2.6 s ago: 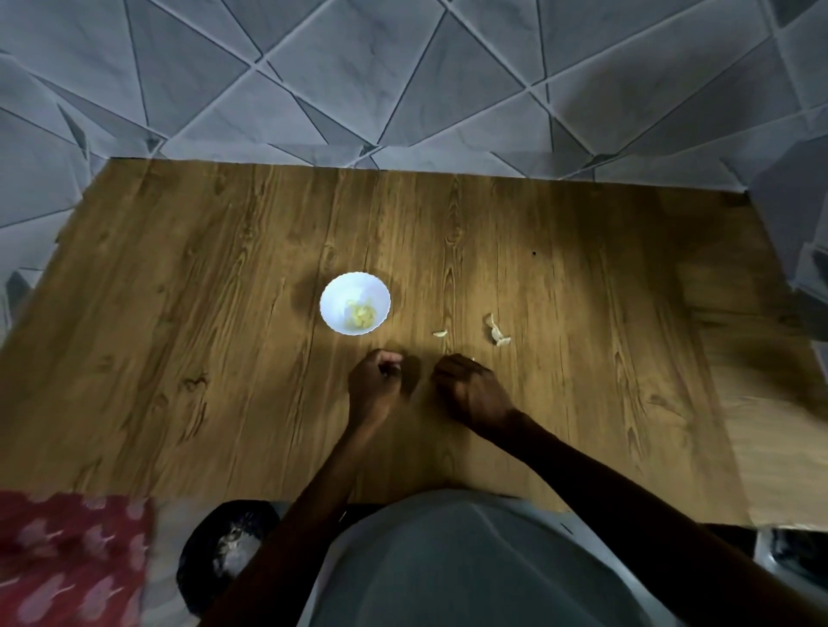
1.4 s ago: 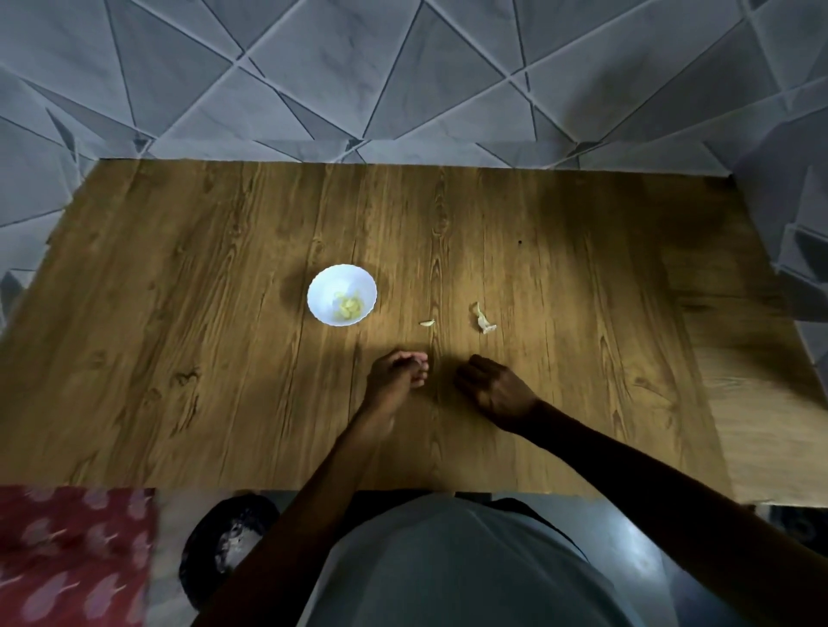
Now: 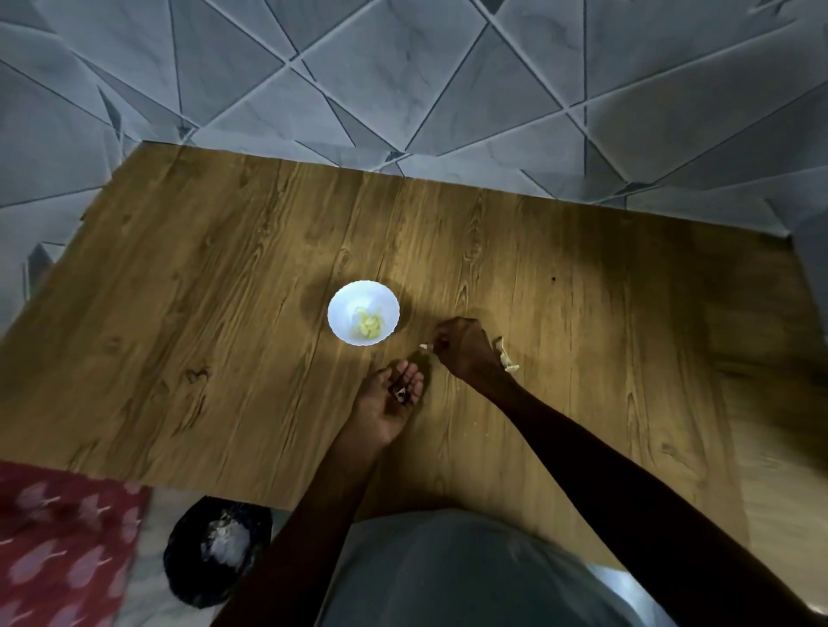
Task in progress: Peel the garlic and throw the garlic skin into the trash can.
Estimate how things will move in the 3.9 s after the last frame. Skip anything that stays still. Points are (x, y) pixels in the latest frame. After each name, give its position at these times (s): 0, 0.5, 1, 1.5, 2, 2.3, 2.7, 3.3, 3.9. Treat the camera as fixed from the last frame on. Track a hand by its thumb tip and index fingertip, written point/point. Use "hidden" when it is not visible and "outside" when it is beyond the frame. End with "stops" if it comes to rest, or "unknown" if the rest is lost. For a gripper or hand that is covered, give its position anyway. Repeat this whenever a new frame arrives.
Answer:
handful of garlic skin scraps: (400, 392) (397, 394) (397, 399) (372, 404) (394, 420) (405, 425) (400, 427) (418, 433) (384, 422)
left hand: (397, 371)/(412, 366) (396, 372)/(412, 367) (398, 376)/(413, 373) (367, 381)/(383, 374) (392, 396)/(407, 392) (404, 401)/(420, 397) (398, 402)/(416, 394) (419, 408)/(436, 406) (382, 399)/(396, 394)
right hand: (436, 346)/(432, 348) (467, 343)/(454, 348) (463, 378)/(457, 356) (432, 414)/(428, 410) (489, 431)/(487, 402) (491, 460)/(484, 425) (459, 452)/(453, 438) (420, 435)/(403, 420) (509, 441)/(496, 425)

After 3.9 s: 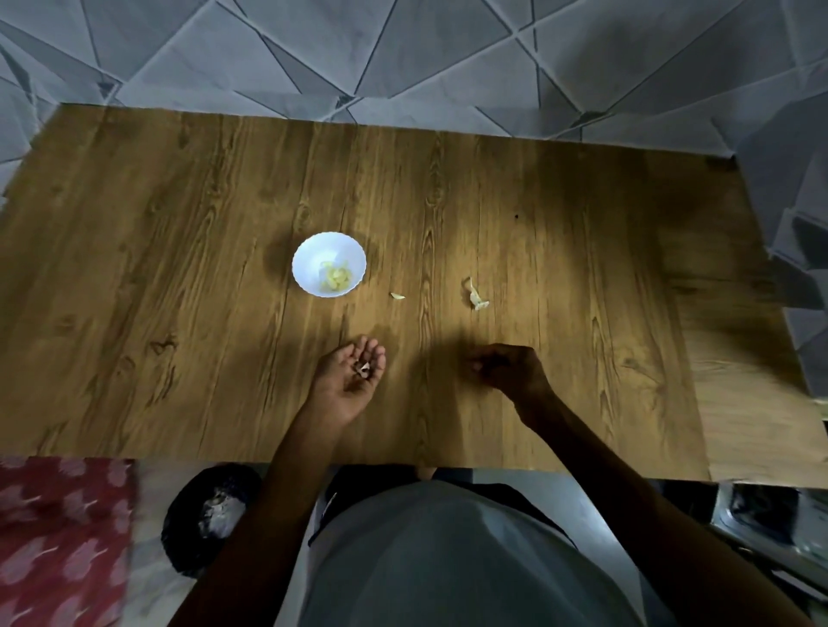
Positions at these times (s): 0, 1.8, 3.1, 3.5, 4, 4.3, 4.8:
small peeled garlic clove: (397, 296) (397, 296) (397, 296) (373, 281) (342, 261) (341, 256) hidden
right hand: (484, 372)/(470, 359) (169, 548)/(175, 539) (394, 359)/(385, 349) (434, 311)/(426, 306) (417, 301)/(403, 294) (451, 298)/(442, 288) (476, 298)/(474, 297)

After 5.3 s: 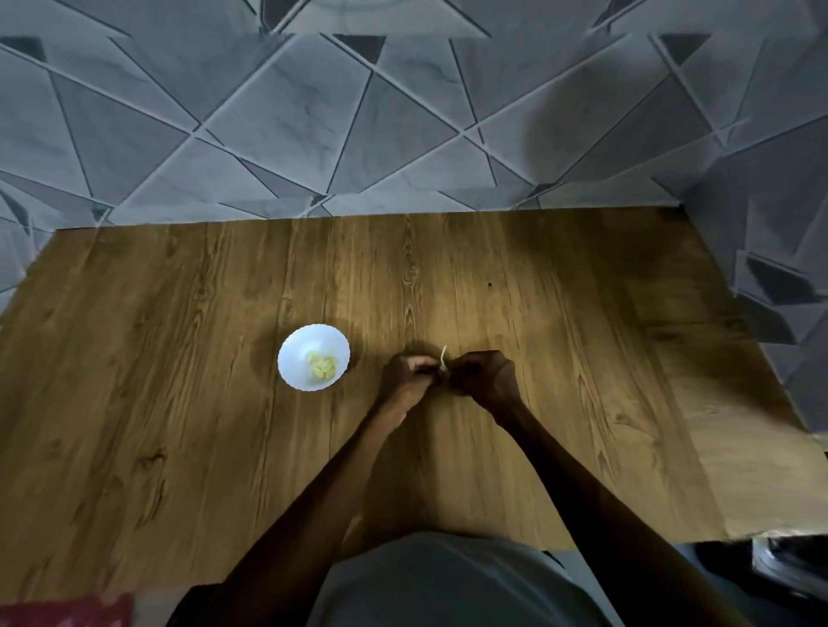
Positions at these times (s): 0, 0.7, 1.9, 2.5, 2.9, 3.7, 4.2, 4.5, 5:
single garlic clove: hidden hidden (474, 362) (453, 407) (446, 408) (431, 411) (418, 404) (416, 398) (413, 396)
left hand: (436, 374)/(437, 362) (446, 366)/(444, 363) (436, 366)/(434, 364) (425, 401)/(430, 392) (411, 426)/(406, 385) (421, 410)/(424, 406) (408, 407)/(416, 407) (406, 412)/(413, 400) (399, 419)/(408, 404)
right hand: (449, 376)/(450, 369) (448, 372)/(450, 367) (484, 368)/(480, 368) (455, 402)/(456, 406) (456, 405)/(464, 400) (444, 409)/(439, 410) (427, 407)/(424, 407) (430, 396)/(424, 395) (422, 396)/(418, 397)

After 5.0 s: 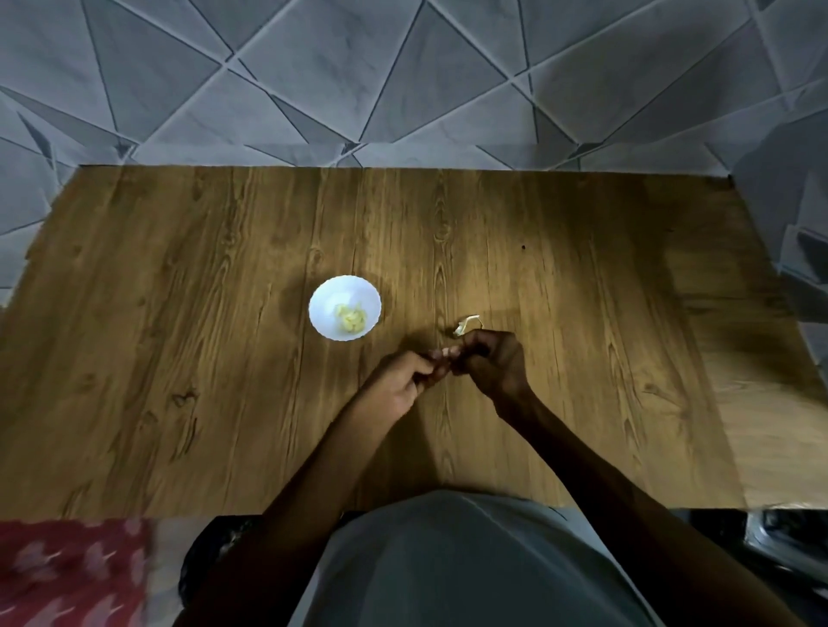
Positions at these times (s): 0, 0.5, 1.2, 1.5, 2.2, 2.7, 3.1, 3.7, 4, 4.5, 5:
single garlic clove: (446, 352) (437, 353) (426, 350) (429, 347) (422, 355) (426, 347) (428, 343) (424, 332) (425, 332) (435, 337) (445, 337)
left hand: (431, 374)/(441, 359) (424, 377)/(431, 363) (418, 352)/(421, 347) (422, 351)/(425, 350) (414, 357)/(417, 358) (416, 349)/(420, 349) (417, 349)/(423, 347) (416, 335)/(420, 333) (418, 344)/(421, 333) (420, 332)/(422, 329) (439, 328)/(446, 325)
right hand: (456, 352)/(452, 353) (448, 363)/(440, 356) (443, 353)/(442, 355) (440, 347)/(437, 350) (432, 348)/(433, 359) (440, 344)/(437, 347) (442, 339)/(440, 349) (430, 326)/(431, 333) (436, 330)/(434, 334) (443, 335)/(442, 346) (464, 339)/(458, 341)

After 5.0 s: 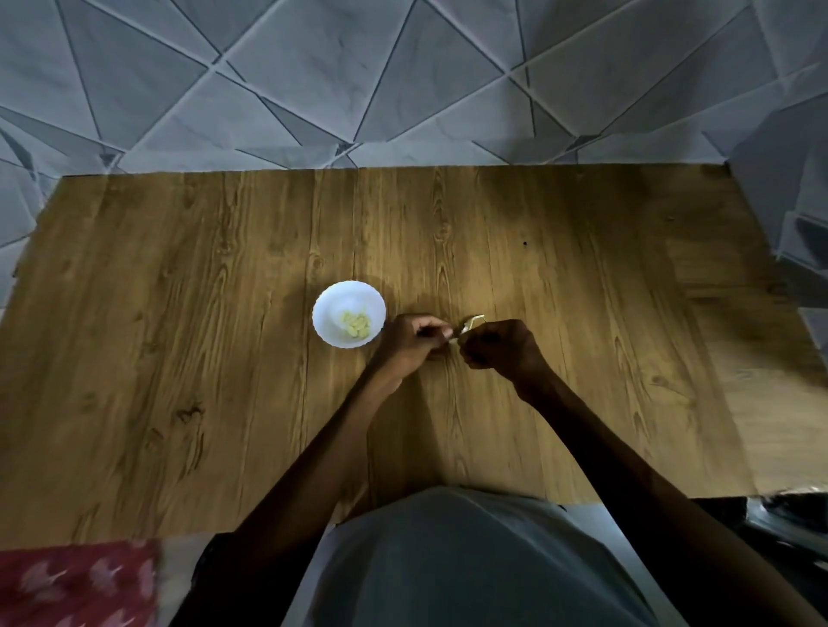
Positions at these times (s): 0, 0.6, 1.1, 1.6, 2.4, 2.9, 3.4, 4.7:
handful of garlic skin strips: (441, 331) (441, 331) (441, 331) (441, 331) hidden hidden (421, 366) (406, 386)
left hand: (446, 331)/(453, 328) (438, 335)/(442, 331) (440, 337)/(441, 338) (448, 349)/(453, 343) (399, 361)/(394, 352) (388, 364)/(393, 361) (420, 344)/(427, 349) (410, 365)/(418, 359)
right hand: (472, 342)/(466, 344) (469, 344)/(468, 346) (469, 347)/(465, 343) (463, 351)/(463, 347) (434, 340)/(425, 325) (435, 378)/(430, 368) (437, 351)/(426, 357) (436, 362)/(422, 370)

